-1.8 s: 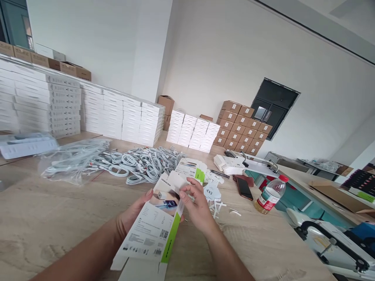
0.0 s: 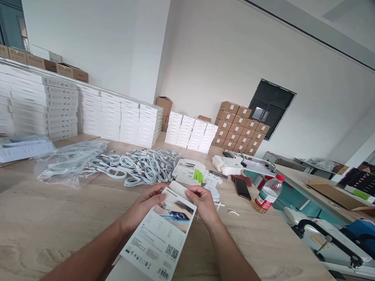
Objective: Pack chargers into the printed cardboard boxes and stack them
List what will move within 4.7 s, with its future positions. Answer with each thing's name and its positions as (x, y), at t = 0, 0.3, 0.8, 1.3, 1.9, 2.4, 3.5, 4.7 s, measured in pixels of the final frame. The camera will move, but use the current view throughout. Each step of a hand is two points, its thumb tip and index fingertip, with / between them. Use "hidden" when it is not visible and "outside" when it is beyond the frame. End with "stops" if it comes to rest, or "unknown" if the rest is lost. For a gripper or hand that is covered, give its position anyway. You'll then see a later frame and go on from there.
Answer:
printed white and green charger box: (159, 237) (159, 237) (161, 239) (162, 237) (162, 228) (166, 226) (171, 203) (173, 219)
small white paper leaflet: (213, 193) (213, 193) (213, 193) (213, 193) (213, 193) (208, 191) (207, 189) hidden
left hand: (168, 193)/(172, 190) (169, 195)/(171, 194) (170, 199)/(173, 194) (169, 197)/(172, 190) (166, 189)/(167, 186) (169, 191)/(168, 190) (160, 183)/(159, 187) (164, 188)/(164, 191)
right hand: (186, 191)/(185, 190) (185, 195)/(185, 195) (183, 198)/(184, 199) (182, 196)/(180, 200) (183, 195)/(175, 190) (200, 190)/(200, 184) (214, 179)/(213, 178) (186, 207)/(180, 191)

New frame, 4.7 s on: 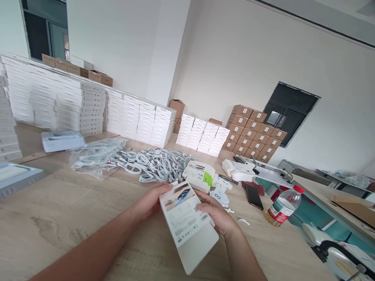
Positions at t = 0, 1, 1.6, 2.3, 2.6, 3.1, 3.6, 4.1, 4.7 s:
printed white and green charger box: (185, 216) (183, 229) (171, 234) (177, 233) (177, 233) (177, 233) (164, 206) (155, 190) (189, 186)
plastic tray with charger and cable: (15, 176) (15, 176) (15, 176) (122, 183) (194, 201) (212, 184) (214, 183) (208, 185) (208, 183)
left hand: (176, 186)/(176, 189) (176, 194)/(169, 199) (61, 174)/(41, 163) (104, 198)/(110, 163) (178, 212)/(182, 175) (152, 244)/(190, 216) (142, 225)/(166, 179) (136, 207)/(151, 166) (177, 201)/(174, 165)
right hand: (197, 206)/(191, 190) (196, 214)/(190, 197) (182, 219)/(181, 204) (191, 196)/(188, 187) (201, 191)/(200, 180) (221, 185)/(222, 180) (223, 184)/(223, 177) (218, 185)/(215, 176) (196, 191)/(200, 175)

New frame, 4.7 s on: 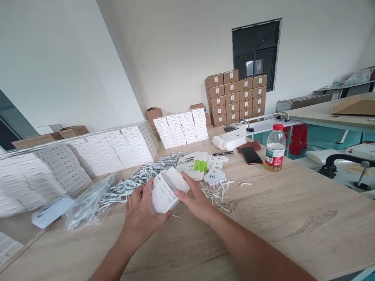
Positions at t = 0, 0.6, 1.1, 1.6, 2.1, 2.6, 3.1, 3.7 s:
printed white and green charger box: (166, 192) (185, 215) (174, 231) (171, 240) (171, 242) (169, 242) (163, 234) (171, 212)
left hand: (170, 208)/(151, 178) (173, 192)/(172, 184) (168, 194)/(171, 195) (172, 197)/(174, 200) (173, 199)/(175, 190) (171, 199)/(175, 197) (164, 194)/(168, 193) (167, 212)/(177, 199)
right hand: (175, 192)/(180, 173) (190, 181)/(193, 179) (189, 185)/(191, 183) (187, 188)/(192, 193) (182, 199)/(187, 200) (182, 198)/(183, 201) (180, 203)/(174, 194) (186, 187)/(184, 181)

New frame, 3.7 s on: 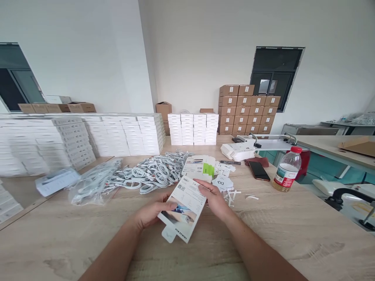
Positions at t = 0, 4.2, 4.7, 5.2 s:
printed white and green charger box: (183, 208) outside stops
stack of empty white plastic trays: (57, 182) (57, 182) (36, 183) (114, 194)
left hand: (178, 207)/(186, 196) (13, 179)/(19, 172) (56, 167)/(33, 182) (95, 204)/(102, 182)

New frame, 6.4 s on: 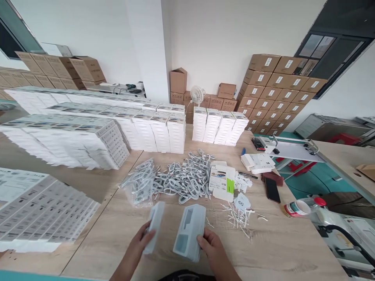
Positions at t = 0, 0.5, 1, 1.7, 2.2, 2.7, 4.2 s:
stack of empty white plastic trays: (190, 232) (186, 236) (202, 230) (220, 227) (215, 236) (189, 219) (224, 238)
empty white plastic tray: hidden hidden hidden (192, 233) (179, 230) stops
empty white plastic tray: hidden hidden hidden hidden hidden (204, 234) (191, 228)
left hand: (152, 228)/(153, 222) (188, 235)/(178, 207) (178, 233)/(170, 213) (198, 233)/(192, 211) (209, 237)/(200, 211) (196, 222)/(191, 208) (225, 240)/(221, 224)
right hand: (196, 235)/(191, 236) (188, 242)/(182, 241) (204, 234)/(201, 236) (224, 233)/(219, 236) (220, 241)/(216, 245) (227, 238)/(222, 246) (234, 234)/(232, 246)

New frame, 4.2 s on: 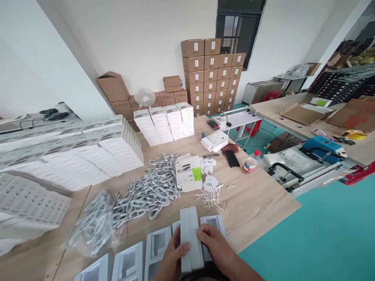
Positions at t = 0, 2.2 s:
stack of empty white plastic trays: (190, 239) (241, 189)
left hand: (189, 243)/(189, 224) (252, 201)/(233, 186)

